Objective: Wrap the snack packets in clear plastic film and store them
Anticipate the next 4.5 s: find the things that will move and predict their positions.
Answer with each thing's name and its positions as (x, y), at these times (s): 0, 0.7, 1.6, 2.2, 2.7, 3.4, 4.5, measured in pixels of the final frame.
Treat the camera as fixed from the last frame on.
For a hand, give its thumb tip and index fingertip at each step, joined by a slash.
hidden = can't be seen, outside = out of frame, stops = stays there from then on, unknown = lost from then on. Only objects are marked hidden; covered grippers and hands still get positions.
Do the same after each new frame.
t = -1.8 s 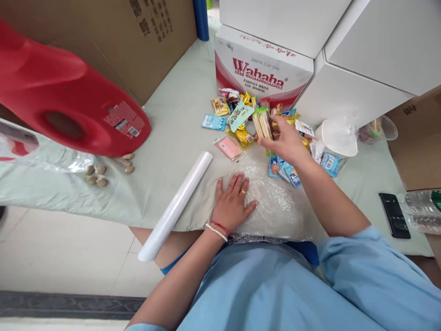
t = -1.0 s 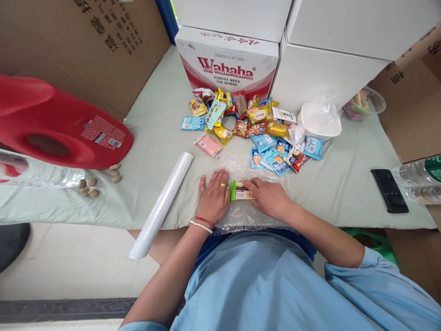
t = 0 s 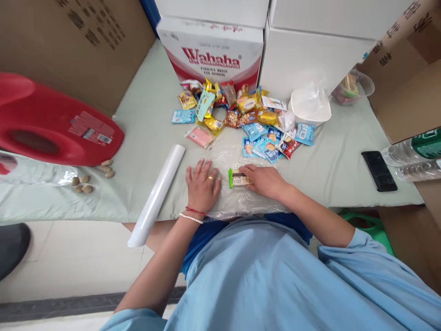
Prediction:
green-edged cracker packet: (240, 178) (248, 177) (250, 176) (239, 176) (246, 178) (254, 176) (241, 177)
clear plastic film sheet: (238, 191) (240, 184) (241, 169) (231, 174) (241, 177) (255, 177) (242, 177)
left hand: (218, 179)/(220, 170) (206, 207)/(209, 205) (241, 183)/(248, 177) (241, 185)/(247, 182) (206, 160)/(198, 155) (247, 182)/(254, 181) (239, 178)/(231, 173)
right hand: (248, 185)/(238, 169) (274, 198)/(269, 198) (248, 147)/(245, 142) (247, 176)/(244, 177) (251, 188)/(235, 186) (269, 173)/(264, 175) (251, 173)/(250, 175)

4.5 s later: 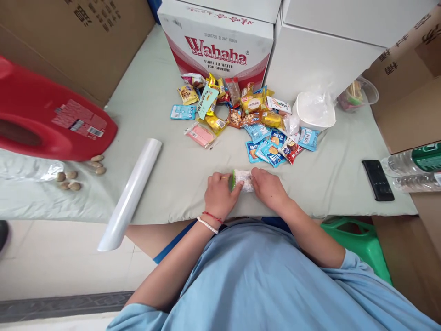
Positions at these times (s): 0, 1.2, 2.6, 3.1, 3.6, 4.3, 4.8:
green-edged cracker packet: (243, 181) (365, 114) hidden hidden (366, 88) stops
clear plastic film sheet: (243, 181) (367, 113) hidden hidden hidden hidden hidden
clear plastic film sheet: hidden hidden (325, 95) (360, 85) (253, 202) (251, 181) (255, 184)
right hand: (253, 177)/(252, 180) (375, 115)/(374, 115) unknown

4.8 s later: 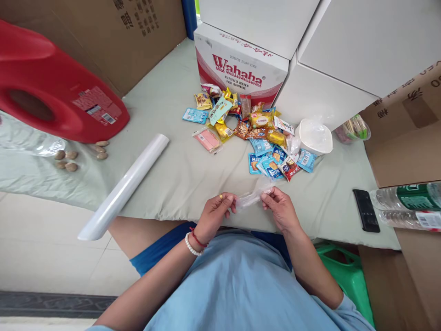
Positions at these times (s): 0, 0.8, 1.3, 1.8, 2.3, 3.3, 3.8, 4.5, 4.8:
clear plastic film sheet: (252, 195) (249, 198) (246, 199) (244, 197) (239, 194) (250, 190) (238, 199) (239, 205) (235, 200)
left hand: (233, 195)/(238, 204) (236, 198)/(233, 200) (237, 203)/(232, 205) (211, 187)/(204, 190) (204, 187)/(199, 185) (216, 214)/(213, 215) (202, 204)/(190, 187) (218, 180)/(215, 170) (216, 185)/(215, 169)
right hand: (261, 194)/(265, 200) (273, 191)/(274, 196) (256, 194)/(259, 198) (283, 196)/(282, 195) (278, 194)/(278, 193) (286, 198)/(285, 202) (269, 187)/(275, 174) (265, 185)/(264, 172) (260, 197)/(258, 185)

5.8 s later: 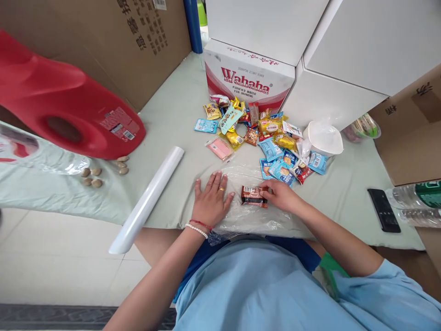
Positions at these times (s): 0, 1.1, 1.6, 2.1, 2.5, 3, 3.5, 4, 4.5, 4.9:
clear plastic film sheet: (245, 204) (249, 203) (250, 203) (253, 205) (246, 204) (245, 204) (245, 202) (245, 200) (253, 198) (252, 189)
brown snack packet: (252, 136) (252, 136) (252, 137) (255, 135) (253, 193) (251, 194) (248, 195) (255, 197) stops
left hand: (232, 193)/(227, 176) (233, 197)/(227, 177) (231, 229)/(228, 196) (227, 229)/(227, 196) (228, 228)/(227, 196) (227, 228)/(227, 195) (222, 229)/(228, 197) (214, 227)/(227, 207) (218, 210)/(221, 211) (211, 178)/(205, 171)
right hand: (260, 191)/(258, 189) (263, 152)/(262, 148) (254, 139)/(260, 132) (254, 138)/(256, 135) (266, 204)/(257, 194) (256, 206)/(248, 187) (251, 205)/(246, 188) (260, 224)/(258, 196) (286, 212)/(281, 211) (287, 193)/(285, 186)

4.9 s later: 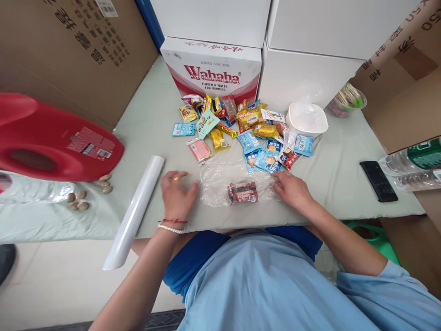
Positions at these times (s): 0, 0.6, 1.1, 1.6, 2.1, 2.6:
clear plastic film sheet: (238, 184) (240, 184) (241, 193) (236, 197) (243, 191) (244, 191)
brown snack packet: (243, 194) (245, 193) (237, 196) (234, 195) (231, 195) (238, 190)
brown snack packet: (243, 190) (244, 191) (237, 193) (234, 192) (231, 192) (238, 187)
left hand: (193, 181)/(187, 175) (238, 195)/(240, 188) (234, 197)/(239, 190) (184, 189)/(188, 182) (230, 191)/(230, 194) (237, 196)/(240, 190)
right hand: (275, 181)/(273, 175) (237, 166)/(236, 165) (241, 199)/(229, 193) (239, 208)/(224, 200) (242, 206)/(225, 200) (247, 210)/(233, 206)

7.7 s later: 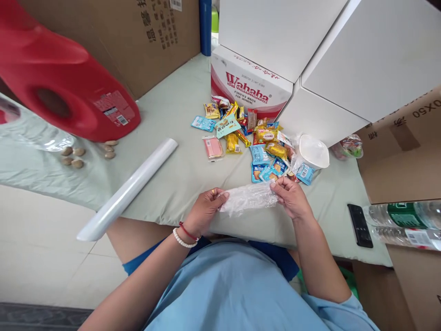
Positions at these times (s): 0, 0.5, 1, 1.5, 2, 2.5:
clear plastic film sheet: (249, 198) (253, 205) (239, 200) (231, 193) (236, 199) (220, 221)
left hand: (230, 193)/(225, 199) (239, 206)/(240, 206) (224, 188)/(222, 196) (210, 183)/(209, 189) (206, 188)/(203, 193) (194, 208)/(185, 209)
right hand: (270, 183)/(278, 189) (265, 187)/(267, 193) (266, 192)/(266, 191) (254, 203)/(243, 201) (277, 210)/(268, 209) (271, 286)/(260, 300)

